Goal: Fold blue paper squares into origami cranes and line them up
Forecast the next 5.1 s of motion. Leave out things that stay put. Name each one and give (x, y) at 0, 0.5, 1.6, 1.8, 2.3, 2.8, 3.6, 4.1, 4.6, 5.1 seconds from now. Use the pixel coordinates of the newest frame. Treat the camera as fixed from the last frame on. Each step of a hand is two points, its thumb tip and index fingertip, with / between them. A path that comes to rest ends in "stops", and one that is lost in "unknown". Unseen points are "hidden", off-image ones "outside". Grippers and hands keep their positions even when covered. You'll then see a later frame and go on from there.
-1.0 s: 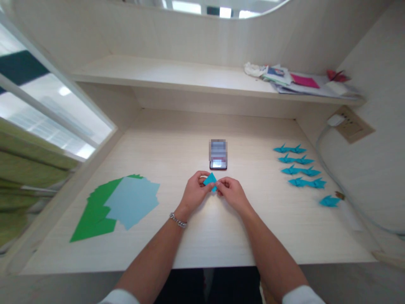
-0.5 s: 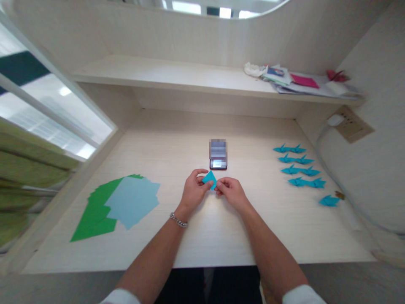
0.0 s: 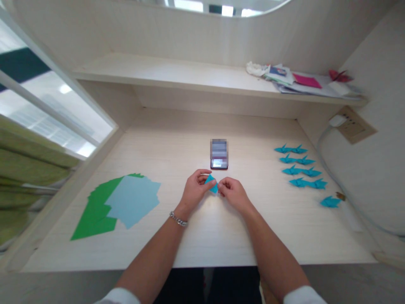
partly folded blue origami paper: (212, 184) (211, 189) (205, 181) (215, 189) (222, 196) (215, 176) (218, 188) stops
left hand: (215, 183)/(211, 174) (210, 178)/(208, 171) (207, 175)/(206, 178) (214, 180)/(214, 182) (207, 188)/(208, 191) (220, 184)/(219, 181) (220, 188)/(220, 186) stops
right hand: (218, 186)/(219, 189) (216, 186)/(217, 190) (223, 186)/(222, 188) (220, 184)/(219, 186) (224, 191)/(224, 193) (221, 178)/(220, 180) (223, 188)/(223, 185) (222, 187)/(222, 183) stops

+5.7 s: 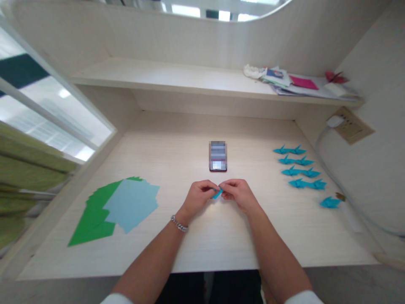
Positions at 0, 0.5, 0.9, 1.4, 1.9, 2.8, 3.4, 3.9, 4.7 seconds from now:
partly folded blue origami paper: (218, 193) (216, 192) (217, 192) (215, 193) (216, 193) (216, 191) (216, 192) (216, 190) (212, 186)
left hand: (218, 191)/(220, 190) (214, 189)/(219, 186) (217, 188)/(218, 187) (216, 187)/(217, 183) (217, 187)/(217, 182) (216, 187)/(212, 181) (217, 188)/(214, 183) (217, 187)/(217, 186) (212, 183)/(212, 185)

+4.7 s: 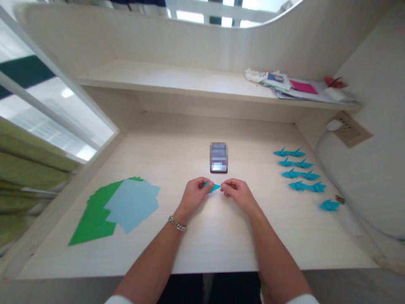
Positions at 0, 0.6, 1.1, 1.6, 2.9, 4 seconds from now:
partly folded blue origami paper: (213, 187) (220, 200) (227, 195) (219, 196) (216, 181) (217, 181)
left hand: (213, 184)/(213, 186) (215, 197)/(217, 200) (208, 196)/(211, 198) (217, 192)/(218, 194) (215, 183)/(216, 182) (216, 183)/(214, 182)
right hand: (224, 187)/(223, 188) (226, 193)/(227, 195) (231, 190)/(232, 193) (225, 185)/(226, 189) (218, 187)/(220, 179) (222, 181)/(220, 182)

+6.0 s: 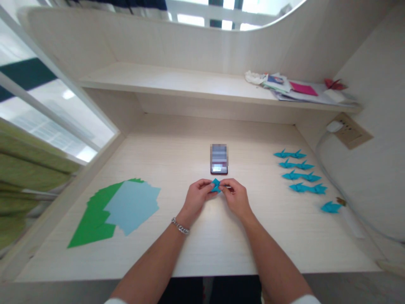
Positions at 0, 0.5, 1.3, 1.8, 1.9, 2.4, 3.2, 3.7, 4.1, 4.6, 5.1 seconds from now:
partly folded blue origami paper: (216, 186) (217, 191) (220, 186) (221, 184) (220, 183) (224, 189) (220, 189) (221, 190) (215, 188) (215, 192) (214, 192)
left hand: (216, 185)/(214, 183) (216, 193)/(217, 185) (223, 196)/(221, 178) (222, 193)/(222, 176) (222, 193)/(221, 176) (220, 194)/(222, 183) (219, 191)/(219, 186) (217, 190)/(217, 185) stops
right hand: (222, 187)/(219, 186) (220, 190)/(221, 182) (224, 188)/(226, 183) (223, 185)/(228, 184) (224, 185)/(228, 183) (222, 191)/(228, 184) (222, 189)/(223, 187) (224, 188)/(223, 187) (217, 190)/(217, 184) stops

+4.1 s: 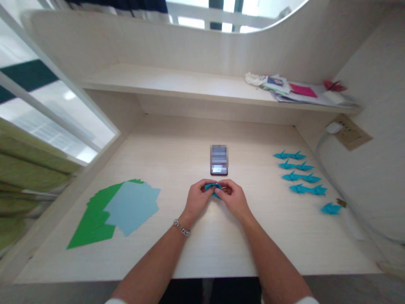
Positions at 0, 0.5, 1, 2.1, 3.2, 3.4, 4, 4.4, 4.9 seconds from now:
partly folded blue origami paper: (215, 189) (215, 193) (214, 193) (215, 195) (215, 194) (216, 194) (217, 197) (218, 197) (218, 191)
left hand: (215, 188)/(217, 183) (215, 187)/(215, 182) (216, 189)/(216, 183) (217, 189)/(219, 183) (215, 191)/(218, 185) (216, 189)/(219, 187) (219, 193)/(220, 196) (220, 195)/(219, 198) (217, 187)/(218, 182)
right hand: (217, 190)/(217, 185) (220, 190)/(218, 187) (220, 187)/(218, 186) (217, 192)/(218, 188) (220, 189)/(218, 188) (221, 189)/(219, 187) (220, 187)/(219, 186) (223, 184)/(220, 185) (221, 188)/(220, 186)

